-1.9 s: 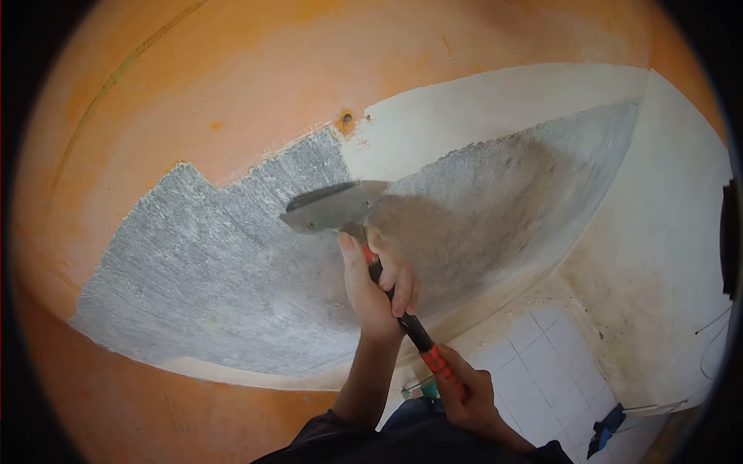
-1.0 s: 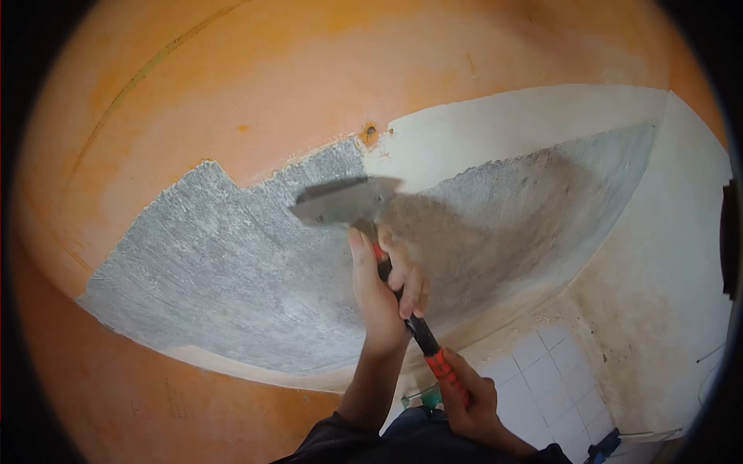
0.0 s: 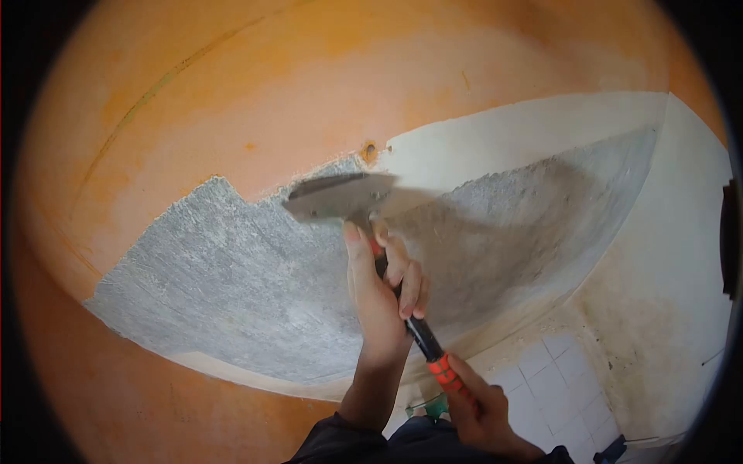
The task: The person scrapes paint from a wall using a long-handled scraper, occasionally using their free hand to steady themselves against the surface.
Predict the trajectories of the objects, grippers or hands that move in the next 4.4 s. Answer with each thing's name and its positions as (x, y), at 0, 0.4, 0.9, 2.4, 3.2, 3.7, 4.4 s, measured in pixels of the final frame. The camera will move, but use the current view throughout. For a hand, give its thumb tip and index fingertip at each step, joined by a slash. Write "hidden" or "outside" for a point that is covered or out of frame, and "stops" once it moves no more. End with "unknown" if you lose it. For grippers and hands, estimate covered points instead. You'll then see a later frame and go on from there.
long-handled metal scraper with red and black grip: (382, 264) (380, 254) (380, 251) (383, 255) (382, 255) (395, 302) (401, 301)
left hand: (339, 237)/(386, 243) (338, 221)/(385, 228) (335, 222)/(384, 226) (340, 217)/(383, 217) (337, 220)/(382, 225) (361, 276)/(397, 278) (367, 275)/(403, 280)
right hand: (451, 393)/(451, 354) (453, 393)/(455, 350) (459, 389)/(458, 345) (477, 390)/(470, 346) (458, 396)/(457, 354) (437, 401)/(444, 370) (449, 393)/(453, 366)

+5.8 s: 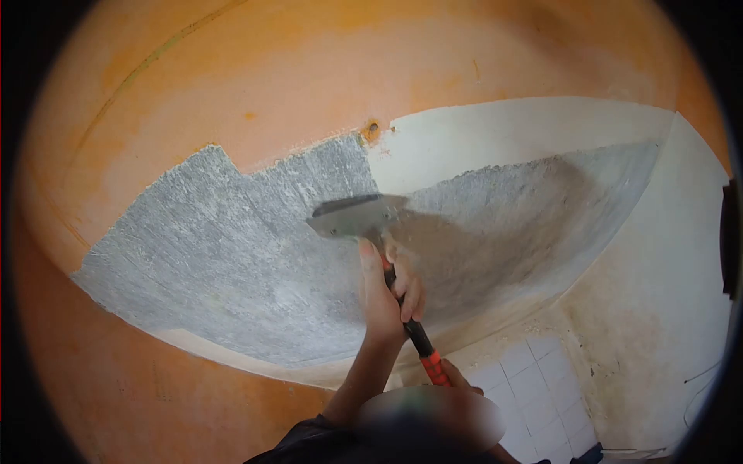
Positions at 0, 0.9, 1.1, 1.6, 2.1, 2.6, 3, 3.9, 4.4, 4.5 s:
long-handled metal scraper with red and black grip: (391, 276) (383, 259) (381, 247) (385, 250) (386, 248) (391, 282) (392, 287) (386, 291) stops
left hand: (351, 247)/(394, 255) (341, 226)/(387, 235) (337, 213)/(385, 226) (343, 212)/(390, 228) (342, 211)/(389, 224) (358, 252)/(395, 260) (358, 260)/(389, 258) (368, 272)/(322, 250) (372, 275)/(326, 248) (372, 275)/(328, 249)
right hand: (437, 388)/(441, 359) (437, 387)/(443, 353) (438, 389)/(445, 354) (445, 385)/(452, 352) (448, 386)/(454, 352) (430, 386)/(435, 357) (411, 372)/(418, 342) (412, 377)/(418, 344) stops

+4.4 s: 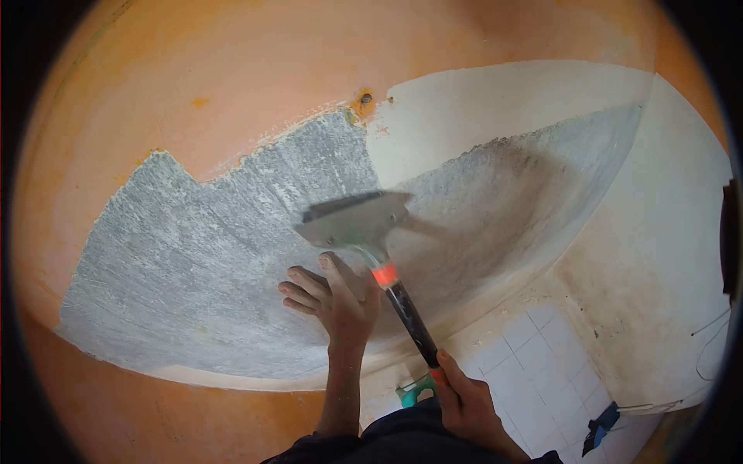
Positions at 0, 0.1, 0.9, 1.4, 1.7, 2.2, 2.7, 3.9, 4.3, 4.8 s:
long-handled metal scraper with red and black grip: (392, 289) (394, 289) (394, 286) (392, 285) (389, 282) (389, 277) (389, 274) (395, 271) (389, 290) (402, 290)

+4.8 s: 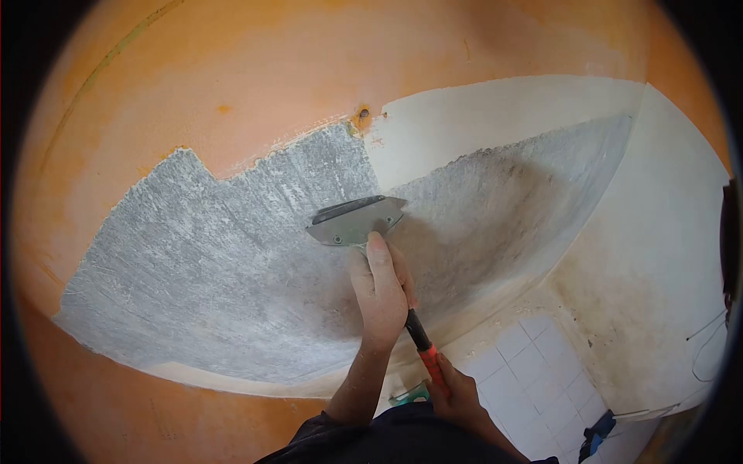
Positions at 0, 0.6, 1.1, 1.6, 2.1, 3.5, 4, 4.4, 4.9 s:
long-handled metal scraper with red and black grip: (394, 287) (402, 285) (402, 274) (406, 266) (408, 265) (401, 260) (412, 285) (410, 287) (406, 266)
left hand: (371, 235)/(396, 261) (378, 231)/(396, 251) (379, 222)/(393, 243) (378, 210)/(393, 231) (375, 205)/(390, 231) (375, 199)/(388, 216) (387, 229)/(396, 245) (389, 231)/(398, 249) (385, 208)/(397, 226)
right hand: (425, 386)/(437, 351) (449, 389)/(455, 353) (455, 387)/(460, 347) (456, 389)/(464, 346) (458, 384)/(465, 342) (452, 376)/(457, 336) (453, 383)/(460, 346) stops

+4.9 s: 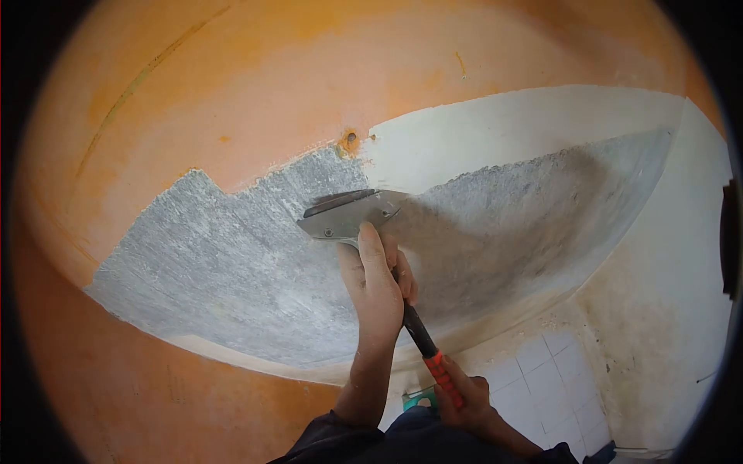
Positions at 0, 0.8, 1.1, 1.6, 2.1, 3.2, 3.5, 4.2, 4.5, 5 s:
long-handled metal scraper with red and black grip: (394, 280) (383, 264) (377, 252) (386, 279) (378, 247) (389, 277) (399, 288) (402, 293) (400, 293) (395, 280)
left hand: (366, 228)/(381, 243) (351, 206)/(367, 227) (345, 199)/(363, 219) (358, 218)/(372, 237) (343, 187)/(365, 209) (358, 223)/(373, 238) (375, 241)/(386, 258) (383, 240)/(391, 258) (382, 239)/(388, 253) (376, 227)/(379, 244)

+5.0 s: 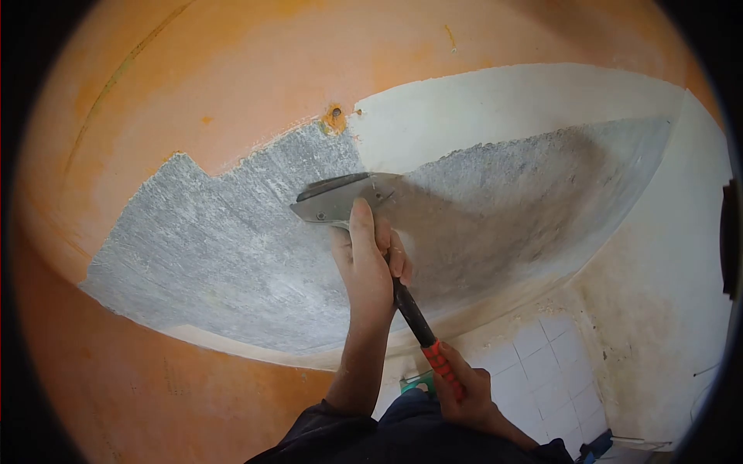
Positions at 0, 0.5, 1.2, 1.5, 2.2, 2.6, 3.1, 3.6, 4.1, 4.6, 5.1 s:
long-handled metal scraper with red and black grip: (385, 261) (386, 265) (380, 241) (377, 235) (375, 234) (374, 223) (377, 235) (398, 277) (397, 274) (395, 266) (394, 273)
left hand: (363, 206)/(367, 223) (360, 203)/(373, 226) (349, 183)/(357, 200) (346, 173)/(354, 192) (342, 160)/(355, 182) (341, 156)/(354, 178) (343, 166)/(356, 186) (378, 218)/(386, 234) (377, 215)/(387, 235) (374, 207)/(382, 230) (371, 209)/(379, 232)

